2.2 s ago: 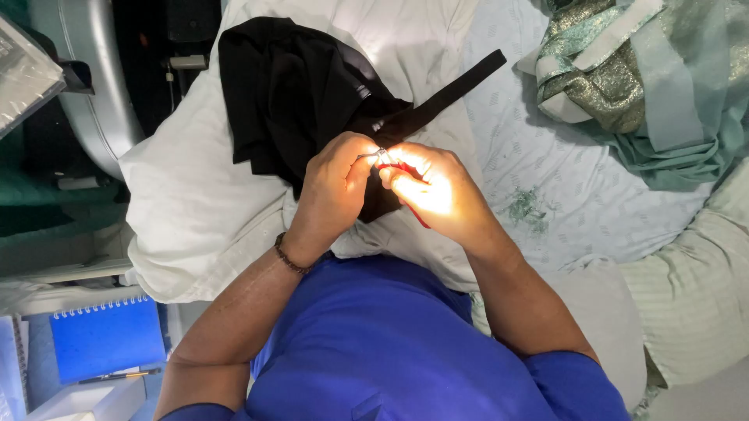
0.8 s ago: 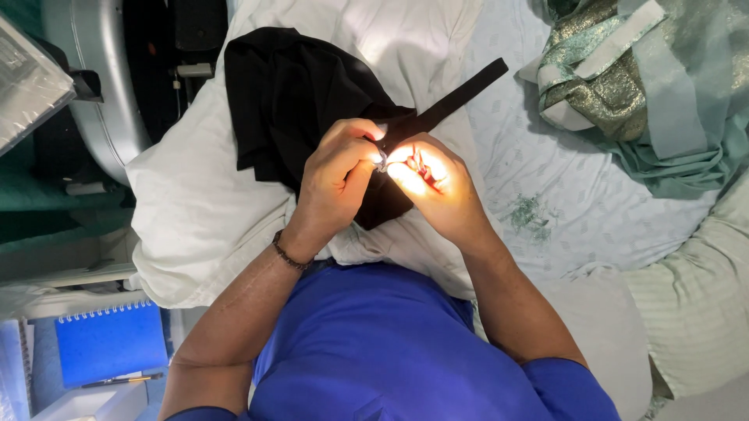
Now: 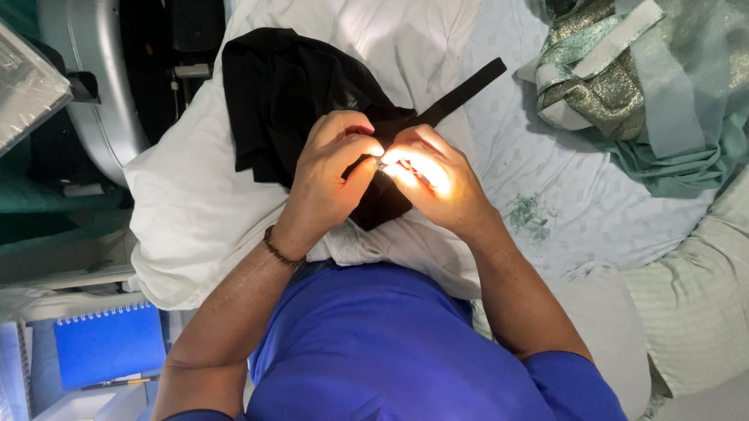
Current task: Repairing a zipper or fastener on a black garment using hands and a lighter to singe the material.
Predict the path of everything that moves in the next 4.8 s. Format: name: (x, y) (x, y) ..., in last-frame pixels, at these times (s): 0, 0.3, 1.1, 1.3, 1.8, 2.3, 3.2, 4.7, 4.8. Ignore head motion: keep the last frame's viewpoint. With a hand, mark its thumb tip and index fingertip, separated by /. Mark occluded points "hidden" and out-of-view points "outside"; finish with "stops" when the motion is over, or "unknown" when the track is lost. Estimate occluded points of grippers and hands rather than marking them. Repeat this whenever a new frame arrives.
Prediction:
red thread snips: (419, 175) (419, 167) (419, 158) stops
left hand: (377, 151)/(375, 155) (383, 158)/(380, 161) (375, 152)/(374, 155) (372, 152)/(370, 152) (373, 152)/(375, 167) (381, 162)/(373, 150) (369, 141)/(371, 130) (369, 144)/(367, 138) (370, 147)/(364, 137)
right hand: (390, 159)/(387, 158) (401, 156)/(400, 169) (384, 152)/(385, 158) (381, 157)/(388, 146) (395, 152)/(394, 155) (392, 148)/(395, 151) (380, 148)/(378, 135) (394, 149)/(394, 117) (397, 150)/(397, 114)

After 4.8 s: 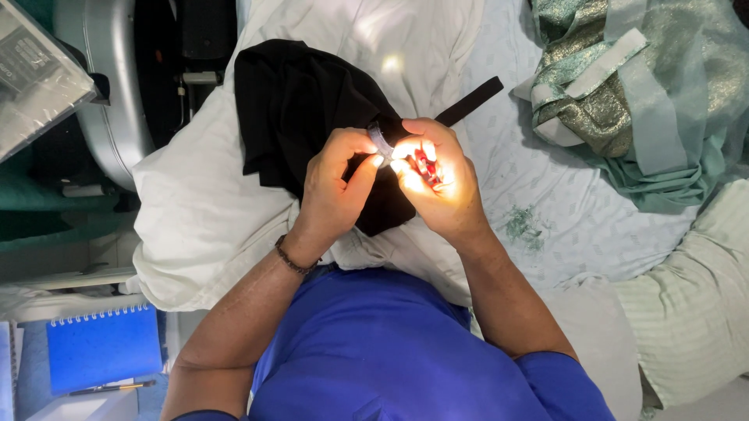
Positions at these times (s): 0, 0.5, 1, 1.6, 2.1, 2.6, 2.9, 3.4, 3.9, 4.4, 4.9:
red thread snips: (425, 168) (420, 173) (420, 170) (416, 171) (414, 170) (421, 171) (419, 173) (416, 169) (426, 160) (431, 170) (436, 179)
left hand: (377, 156)/(372, 146) (375, 154)/(374, 152) (379, 160)/(377, 157) (380, 157)/(378, 159) (379, 163)/(381, 171) (374, 156)/(375, 152) (371, 154)/(368, 149) (375, 152)/(361, 142) (380, 160)/(375, 156) (387, 163)/(387, 160) (391, 162)/(387, 158)
right hand: (402, 159)/(404, 125) (412, 157)/(410, 119) (404, 165)/(410, 119) (409, 163)/(404, 113) (407, 168)/(397, 115) (400, 170)/(407, 119) (383, 159)/(387, 150) (380, 159)/(382, 145) (399, 151)/(397, 155) (406, 158)/(404, 159) (420, 157)/(409, 154)

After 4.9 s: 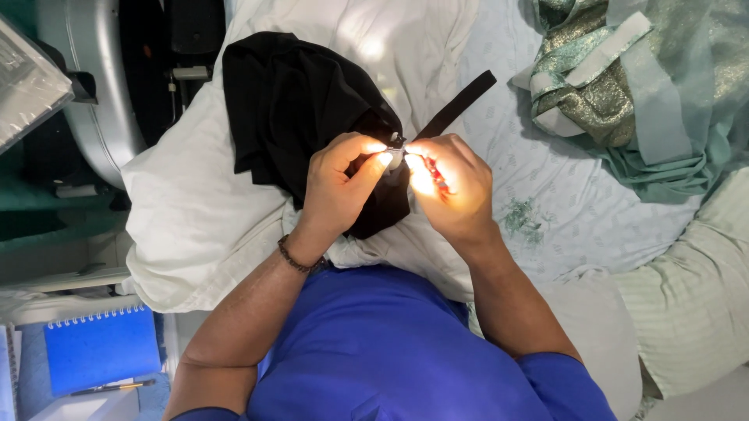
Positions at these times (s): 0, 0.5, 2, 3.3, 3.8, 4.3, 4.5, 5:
red thread snips: (435, 173) (423, 177) (418, 176) (418, 186) (414, 181) stops
right hand: (419, 150)/(406, 147) (419, 148)/(405, 153) (402, 174)/(405, 177) (398, 172)/(398, 182) (397, 174)/(397, 174) (395, 177)/(396, 177) (394, 175)/(392, 174) (397, 175)/(395, 170)

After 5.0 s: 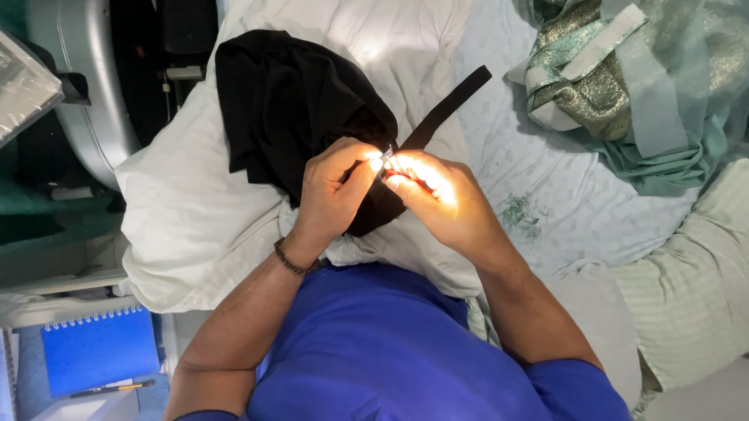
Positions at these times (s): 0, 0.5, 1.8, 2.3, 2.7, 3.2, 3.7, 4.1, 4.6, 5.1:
left hand: (377, 160)/(378, 155) (378, 162)/(380, 159) (371, 162)/(378, 166) (368, 163)/(378, 177) (370, 164)/(377, 181) (373, 165)/(381, 181) (376, 164)/(375, 158) (381, 163)/(380, 164) (379, 163)/(378, 166) (378, 159)/(380, 151)
right hand: (393, 173)/(391, 169) (395, 174)/(394, 179) (389, 178)/(391, 181) (387, 179)/(387, 179) (402, 168)/(390, 183) (399, 167)/(392, 184) (395, 171)/(393, 163) (398, 162)/(396, 164) (407, 161)/(399, 171) (386, 160)/(392, 157)

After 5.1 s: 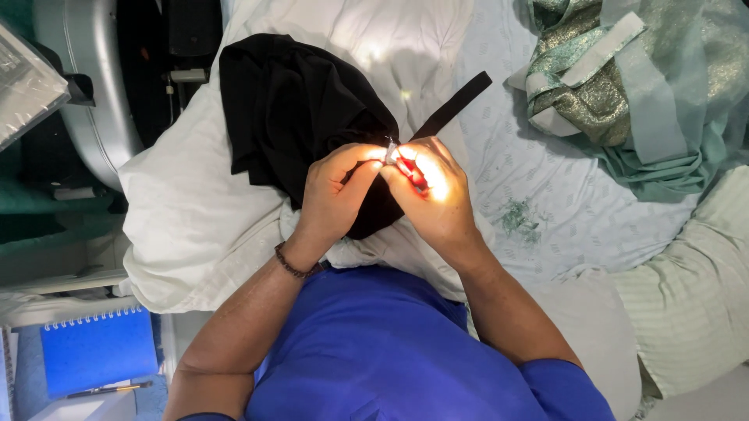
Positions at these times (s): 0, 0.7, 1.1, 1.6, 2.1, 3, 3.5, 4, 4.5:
red thread snips: (412, 174) (422, 170) (424, 163) (421, 154) (414, 156) (431, 150) (409, 166) stops
left hand: (381, 159)/(384, 151) (382, 156)/(390, 143) (369, 146)/(381, 149) (370, 143)/(365, 154) (369, 141)/(355, 163) (379, 142)/(382, 141) (378, 144)/(379, 141) (381, 151)/(382, 150) (382, 152)/(383, 153)
right hand: (389, 161)/(396, 157) (399, 170)/(403, 176) (400, 166)/(404, 173) (394, 159)/(403, 162) (395, 161)/(400, 167) (410, 149)/(416, 134) (391, 174)/(400, 162) stops

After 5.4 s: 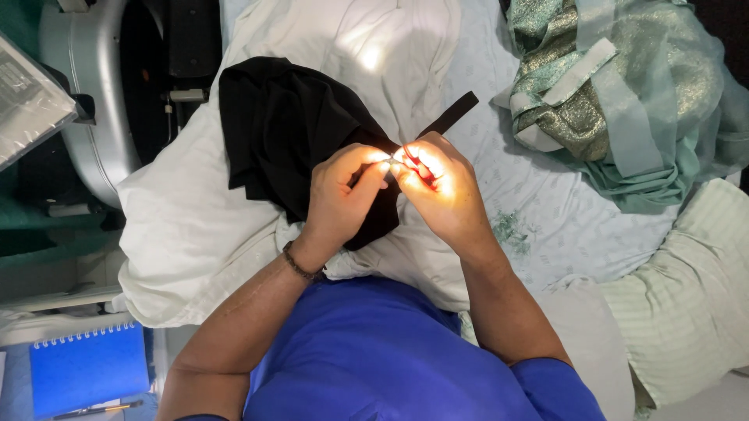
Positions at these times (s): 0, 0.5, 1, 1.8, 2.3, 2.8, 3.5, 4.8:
red thread snips: (421, 170) (423, 173) (412, 178) (412, 180) (411, 179) (409, 179) (429, 174) (416, 170)
right hand: (398, 167)/(404, 165) (398, 167)/(403, 173) (394, 183)/(395, 167) (390, 179)/(392, 167) (391, 179)/(395, 173) (391, 182)/(394, 171) (407, 171)/(411, 164) (390, 174)/(391, 159)

